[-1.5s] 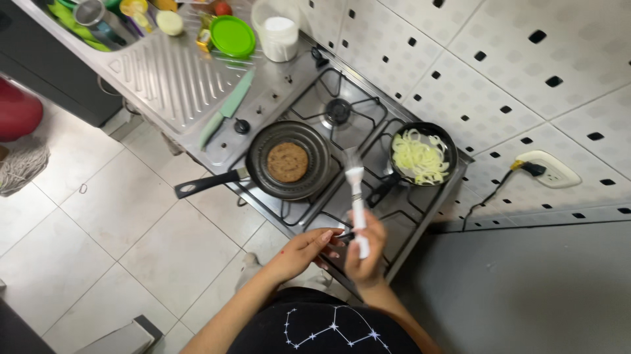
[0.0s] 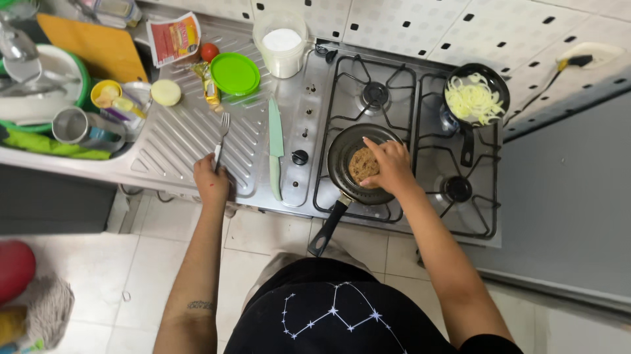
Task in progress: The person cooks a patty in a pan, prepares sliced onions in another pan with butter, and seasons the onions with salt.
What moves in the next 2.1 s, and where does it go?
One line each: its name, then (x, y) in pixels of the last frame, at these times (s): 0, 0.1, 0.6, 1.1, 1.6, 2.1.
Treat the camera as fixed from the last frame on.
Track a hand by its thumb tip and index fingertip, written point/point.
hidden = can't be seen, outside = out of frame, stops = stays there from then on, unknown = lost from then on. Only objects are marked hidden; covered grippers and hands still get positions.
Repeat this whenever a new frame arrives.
left hand: (221, 167)/(211, 155) (219, 167)/(211, 153) (220, 176)/(210, 164) (263, 206)/(264, 197) (328, 244)/(328, 216) (291, 237)/(286, 225)
right hand: (362, 185)/(365, 141) (360, 185)/(365, 138) (368, 162)/(368, 150) (378, 189)/(387, 169) (362, 185)/(375, 154) (412, 170)/(426, 158)

